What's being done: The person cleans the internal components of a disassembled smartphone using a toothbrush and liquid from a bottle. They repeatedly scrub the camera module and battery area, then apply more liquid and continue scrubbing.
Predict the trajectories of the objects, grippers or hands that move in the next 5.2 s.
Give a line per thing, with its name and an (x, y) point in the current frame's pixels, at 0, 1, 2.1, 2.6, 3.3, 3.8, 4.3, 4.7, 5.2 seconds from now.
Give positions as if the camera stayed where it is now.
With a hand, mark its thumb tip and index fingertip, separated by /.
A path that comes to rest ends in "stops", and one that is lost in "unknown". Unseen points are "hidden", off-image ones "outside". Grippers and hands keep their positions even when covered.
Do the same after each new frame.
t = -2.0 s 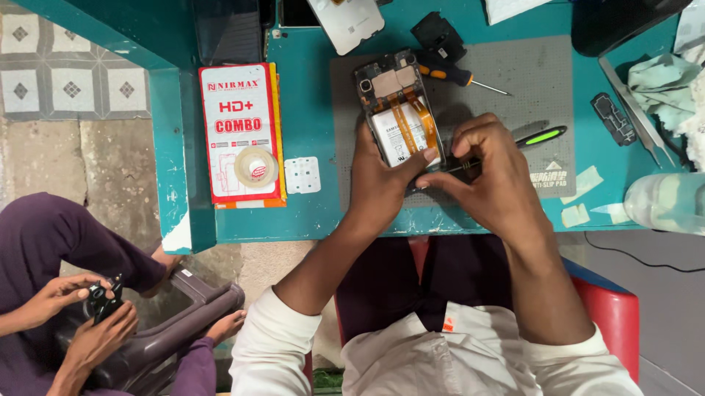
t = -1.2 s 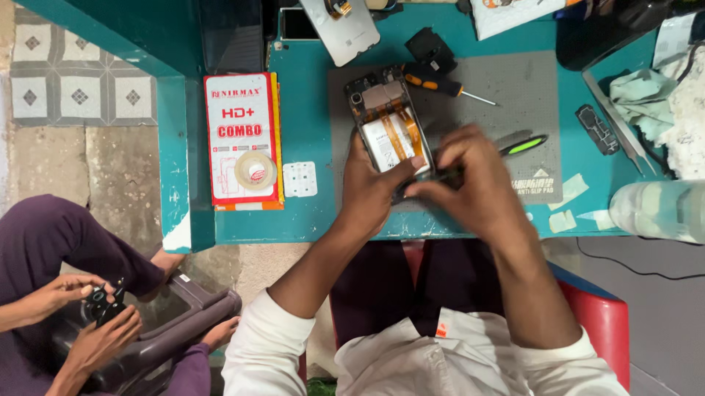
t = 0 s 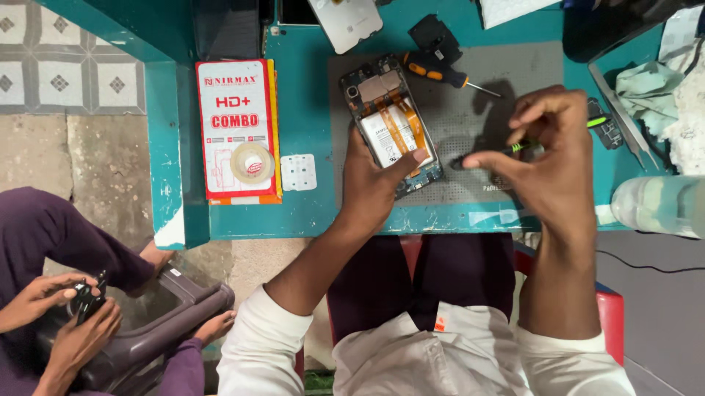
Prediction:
left hand: (422, 149)/(391, 112) (424, 152)/(396, 114) (418, 154)/(393, 123) (417, 152)/(393, 128) (420, 156)/(391, 129) (431, 170)/(387, 123) (423, 159)/(386, 125) (419, 155)/(385, 127) (415, 153)/(384, 124)
right hand: (465, 153)/(527, 116) (490, 138)/(557, 106) (458, 180)/(473, 164) (438, 186)/(449, 180) (431, 165)/(440, 163) (434, 161)/(442, 159) (434, 160)/(440, 159) (429, 160)/(438, 156) (427, 164)/(436, 158)

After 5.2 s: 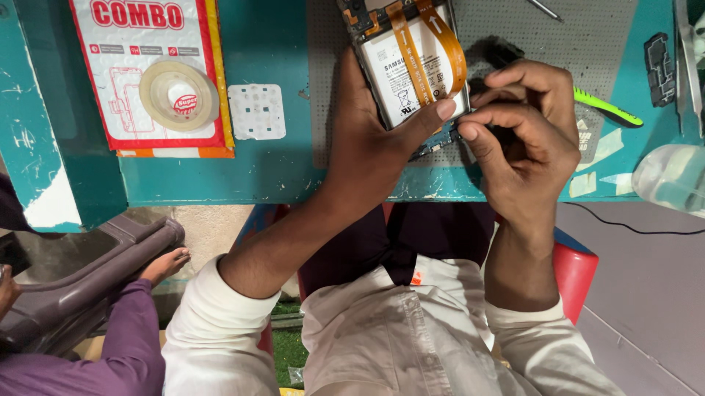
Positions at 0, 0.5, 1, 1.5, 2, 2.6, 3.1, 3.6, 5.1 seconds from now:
disassembled smartphone: (405, 57) (408, 56) (406, 59) (406, 58) (403, 57) (393, 55) (394, 52) (395, 52) (386, 54)
left hand: (447, 107)/(402, 54) (455, 114)/(402, 58) (446, 119)/(395, 46) (452, 120)/(394, 50) (454, 116)/(397, 54) (448, 105)/(389, 52) (446, 104)/(387, 50) (443, 106)/(388, 54) (447, 103)/(383, 47)
right hand: (457, 122)/(471, 115) (455, 121)/(471, 112) (460, 119)/(473, 111) (463, 121)/(477, 115) (462, 126)/(473, 118) (449, 131)/(469, 111) (442, 133)/(463, 112) (440, 129)/(466, 112) (588, 94)/(547, 94)

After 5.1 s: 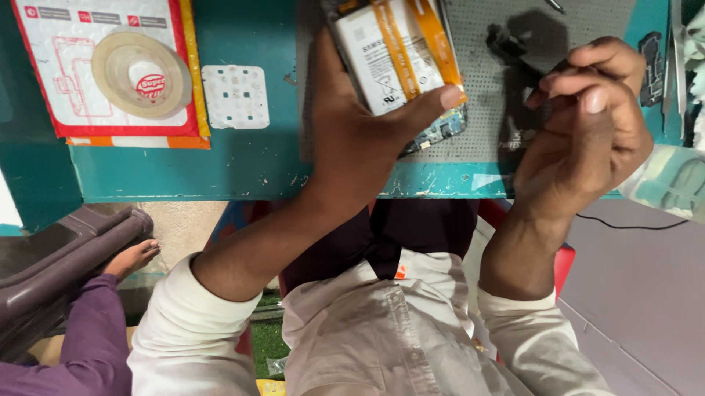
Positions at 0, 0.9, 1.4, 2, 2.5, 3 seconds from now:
disassembled smartphone: (391, 42) (353, 40) (363, 34) (347, 38) (309, 23) (312, 30)
left hand: (453, 97)/(387, 33) (421, 78)/(352, 15) (426, 79)/(356, 11) (413, 70)/(341, 3) (374, 50)/outside (377, 52)/(302, 1)
right hand: (596, 94)/(552, 92) (650, 86)/(597, 85) outside/(685, 107) (702, 222)/(641, 193) (685, 177)/(621, 162) (676, 161)/(616, 158)

